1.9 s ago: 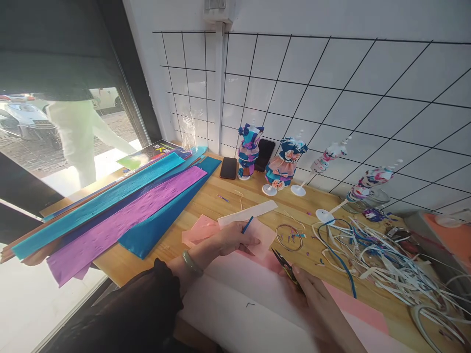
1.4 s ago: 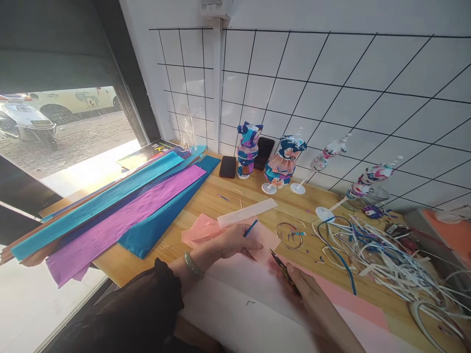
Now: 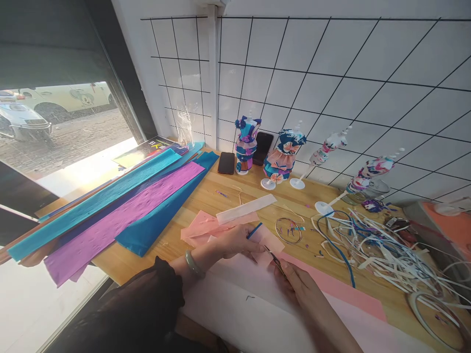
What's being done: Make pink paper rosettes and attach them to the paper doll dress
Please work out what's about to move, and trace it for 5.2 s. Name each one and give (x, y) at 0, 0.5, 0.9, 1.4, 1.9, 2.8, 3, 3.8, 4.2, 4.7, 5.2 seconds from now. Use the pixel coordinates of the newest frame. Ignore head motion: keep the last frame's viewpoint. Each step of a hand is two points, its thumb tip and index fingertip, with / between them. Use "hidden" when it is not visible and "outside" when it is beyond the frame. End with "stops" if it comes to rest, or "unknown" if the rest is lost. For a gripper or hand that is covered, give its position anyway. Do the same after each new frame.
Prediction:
small pink paper with blue edging: (266, 244) (265, 244) (265, 244) (263, 243) (262, 244) (265, 250) (267, 253) (269, 255) stops
right hand: (281, 262)/(274, 276) (280, 261)/(277, 279) (280, 261)/(278, 280) (279, 260)/(280, 280) (280, 259)/(279, 278) (280, 259)/(278, 280) (279, 260)/(279, 282) (277, 260)/(269, 270) (279, 259)/(269, 265) (279, 259)/(275, 275) (279, 260)/(275, 274)

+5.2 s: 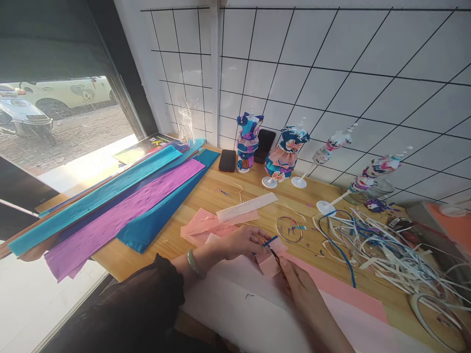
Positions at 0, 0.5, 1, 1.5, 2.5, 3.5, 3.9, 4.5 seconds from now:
black and yellow snips: (278, 261) (277, 260) (277, 259) (278, 257) (294, 244) stops
small pink paper with blue edging: (271, 257) (270, 257) (270, 257) (269, 257) (263, 246) (266, 258) (264, 255) (272, 255)
left hand: (271, 255)/(273, 243) (270, 256)/(273, 243) (272, 255)/(273, 245) (271, 254)/(272, 245) (266, 239)/(263, 229) (269, 244)/(266, 245) (271, 243)/(265, 244) (276, 252)/(273, 249)
right hand: (280, 259)/(275, 273) (278, 258)/(276, 275) (278, 258)/(277, 276) (280, 259)/(277, 275) (276, 263)/(273, 254) (277, 272)/(275, 265) (275, 267)/(274, 267) (285, 257)/(284, 258)

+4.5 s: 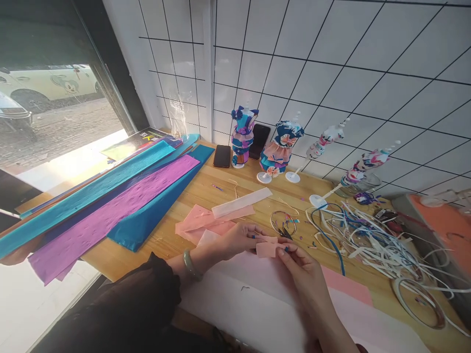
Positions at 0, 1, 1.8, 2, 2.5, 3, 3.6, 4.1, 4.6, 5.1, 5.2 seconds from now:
small pink paper with blue edging: (267, 248) (270, 250) (271, 249) (271, 249) (272, 251) (275, 257) (274, 260) (270, 249) (268, 247) (264, 245) (264, 245)
left hand: (272, 246)/(268, 243) (272, 246)/(271, 251) (272, 253)/(265, 253) (273, 253)/(265, 253) (273, 254)/(265, 255) (275, 264)/(271, 262) (281, 269)/(270, 272) (278, 256)/(275, 258) (274, 248)/(271, 254) (270, 240)/(267, 248) (270, 239)/(265, 247)
right hand: (280, 250)/(279, 251) (279, 251)/(277, 250) (282, 248)/(283, 242) (283, 248)/(283, 241) (285, 247)/(286, 239) (285, 249)/(287, 238) (284, 248)/(286, 238) (286, 245)/(286, 235) (269, 254)/(276, 235) (268, 257)/(278, 234) (270, 256)/(280, 233)

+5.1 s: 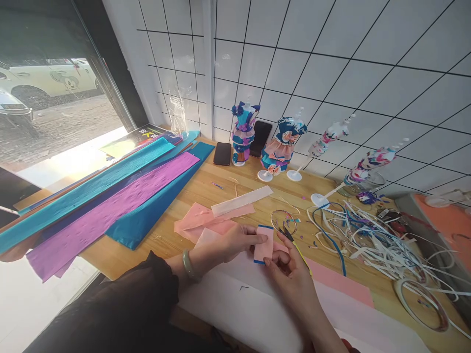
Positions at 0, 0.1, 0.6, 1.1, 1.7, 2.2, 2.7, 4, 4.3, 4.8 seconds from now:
small pink paper with blue edging: (263, 245) (264, 244) (263, 245) (263, 246) (267, 246) (266, 247) (267, 248) (271, 249) stops
left hand: (270, 240)/(267, 248) (270, 239)/(265, 247) (268, 238)/(259, 247) (267, 242)/(266, 223) (271, 249)/(274, 240) (270, 251)/(274, 241) (271, 247)/(273, 243) (272, 252)/(273, 252) (271, 251)/(272, 252) (271, 251)/(268, 252)
right hand: (268, 257)/(278, 233) (270, 256)/(280, 233) (270, 257)/(272, 246) (271, 258)/(267, 255) (272, 257)/(270, 247) (273, 255)/(269, 250) (274, 257)/(269, 250) (278, 258)/(272, 253) stops

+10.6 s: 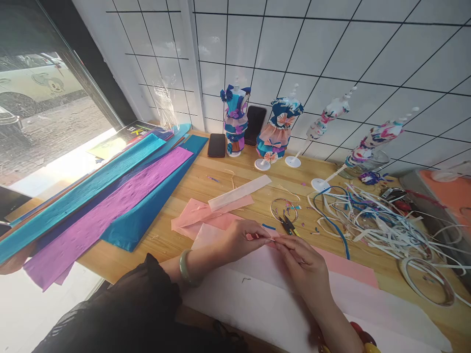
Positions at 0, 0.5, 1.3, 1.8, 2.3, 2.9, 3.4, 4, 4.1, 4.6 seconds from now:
left hand: (271, 240)/(273, 243) (270, 240)/(274, 242) (273, 242)/(272, 244) (273, 245)/(271, 233) (270, 243)/(269, 238) (270, 242)/(273, 240) (272, 241)/(272, 242) (272, 242)/(272, 242) (271, 242)/(271, 241) (271, 243)/(278, 240)

